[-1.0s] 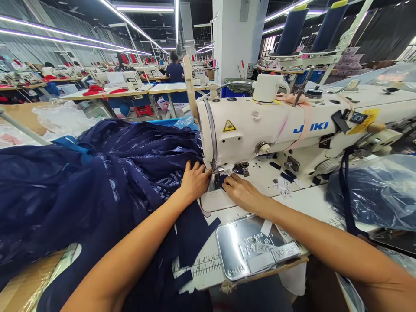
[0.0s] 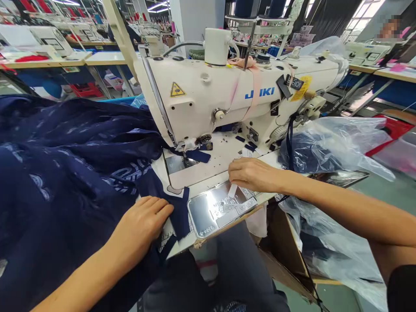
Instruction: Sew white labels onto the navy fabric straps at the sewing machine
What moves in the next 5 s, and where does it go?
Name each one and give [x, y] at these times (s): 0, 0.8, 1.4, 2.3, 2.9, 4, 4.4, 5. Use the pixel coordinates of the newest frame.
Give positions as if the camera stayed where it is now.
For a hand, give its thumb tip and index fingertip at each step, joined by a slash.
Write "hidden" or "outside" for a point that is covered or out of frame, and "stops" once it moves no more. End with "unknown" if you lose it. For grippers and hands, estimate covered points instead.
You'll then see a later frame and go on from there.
navy fabric strap: [170, 206] [190, 178] [187, 174] [181, 168] [185, 168] [186, 176] [186, 176] [190, 174]
white label: [233, 190] [237, 201] [237, 191] [186, 171] [188, 174] hidden hidden hidden
left hand: [164, 212]/[173, 216] [193, 172]/[193, 178] [195, 169]/[191, 175] [189, 169]/[188, 176] [192, 172]/[190, 177] [181, 179]/[181, 184] [177, 180]/[177, 187] [182, 177]/[186, 176]
right hand: [231, 182]/[235, 187] [242, 202]/[245, 208] [238, 193]/[241, 194] [187, 165]/[193, 168] [188, 164]/[189, 169] [210, 154]/[209, 158] [191, 174]/[194, 172] [192, 170]/[195, 174]

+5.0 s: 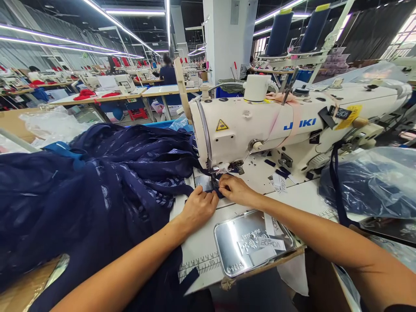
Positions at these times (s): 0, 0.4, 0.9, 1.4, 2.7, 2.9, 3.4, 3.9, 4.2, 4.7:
navy fabric strap: [218, 193] [217, 193] [216, 193] [216, 188] [219, 183] [217, 183] [210, 185] [214, 184] stops
left hand: [212, 197]/[215, 196] [212, 198]/[213, 201] [210, 200]/[209, 202] [215, 199]/[216, 201] [219, 190]/[221, 187] [213, 197]/[217, 190] [204, 190]/[209, 181] [213, 190]/[214, 192] [206, 193]/[214, 191] [204, 192]/[214, 190]
right hand: [221, 190]/[224, 195] [220, 189]/[222, 195] [224, 199]/[217, 198] [228, 187]/[217, 187] [226, 180]/[217, 180] [227, 182]/[218, 180] [222, 191]/[215, 188] stops

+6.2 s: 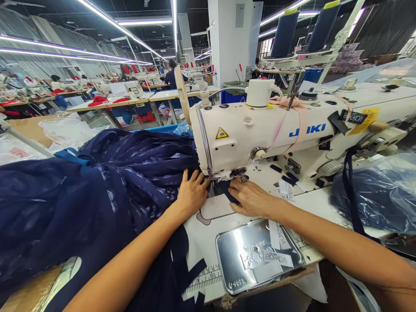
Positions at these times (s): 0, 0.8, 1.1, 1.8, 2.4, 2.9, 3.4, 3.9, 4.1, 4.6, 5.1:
navy fabric strap: hidden [183, 240] [183, 240] [185, 251] [228, 206] [224, 213] [216, 208] [216, 202] stops
white label: [266, 271] [266, 271] [266, 271] [266, 271] [284, 241] [278, 241] [224, 225] [220, 211] [218, 212] [217, 211] [215, 209]
left hand: [206, 188]/[210, 183] [207, 185]/[211, 181] [207, 184]/[210, 180] [169, 248]/[189, 248] [221, 208]/[220, 212] [221, 210]/[222, 212] [229, 209]/[222, 219] [224, 207]/[220, 215] [224, 206]/[218, 216] [226, 209]/[224, 216] [227, 211]/[223, 212]
right hand: [230, 203]/[231, 195] [222, 206]/[226, 195] [220, 204]/[225, 192] [233, 191]/[228, 183] [283, 242]/[288, 248] [289, 242]/[289, 249] [235, 216]/[229, 209] [224, 204]/[223, 198] [225, 202]/[223, 196] [222, 204]/[224, 208] [218, 202]/[224, 205]

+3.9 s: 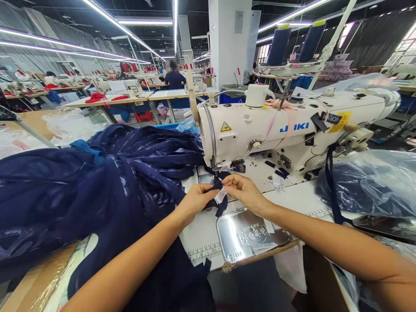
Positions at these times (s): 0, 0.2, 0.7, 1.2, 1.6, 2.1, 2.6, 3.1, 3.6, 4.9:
navy fabric strap: [217, 188] [219, 186] [220, 188] [217, 188] [218, 186] [196, 188] [217, 187] [214, 193] [217, 191] [214, 196]
white label: [220, 196] [219, 197] [218, 196] [217, 194] [216, 195] [197, 179] hidden hidden hidden hidden
left hand: [224, 191]/[220, 199] [225, 189]/[219, 199] [227, 191]/[224, 199] [228, 192]/[224, 195] [226, 192]/[223, 195] [200, 179]/[198, 183] [216, 191]/[215, 195] [211, 195]/[210, 200] [209, 194]/[210, 200] [211, 205]/[211, 205]
right hand: [224, 189]/[224, 185] [226, 187]/[224, 183] [223, 188]/[224, 192] [220, 186]/[225, 190] [220, 186]/[225, 189] [244, 167]/[242, 169] [249, 153]/[243, 154] [223, 183]/[220, 183] [225, 186]/[225, 191] [227, 196]/[220, 193]

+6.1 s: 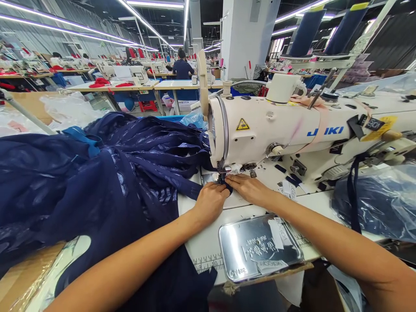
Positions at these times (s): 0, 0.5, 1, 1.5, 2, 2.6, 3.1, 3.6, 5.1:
navy fabric strap: [224, 185] [224, 182] [213, 185] [222, 182] [223, 183] [222, 181] [220, 180] [216, 176] [205, 163]
left hand: [223, 194]/[224, 199] [222, 190]/[225, 192] [199, 185]/[209, 181] [219, 188]/[219, 188] [221, 190]/[221, 191] [213, 193]/[222, 190] [211, 190]/[221, 186] [210, 184]/[215, 180] [215, 176]/[214, 174]
right hand: [235, 188]/[224, 182] [236, 184]/[224, 179] [228, 195]/[224, 188] [231, 189]/[222, 190] [232, 192]/[224, 192] [232, 191]/[224, 190] [229, 193]/[223, 186] [229, 189]/[224, 177] [223, 198]/[226, 187]

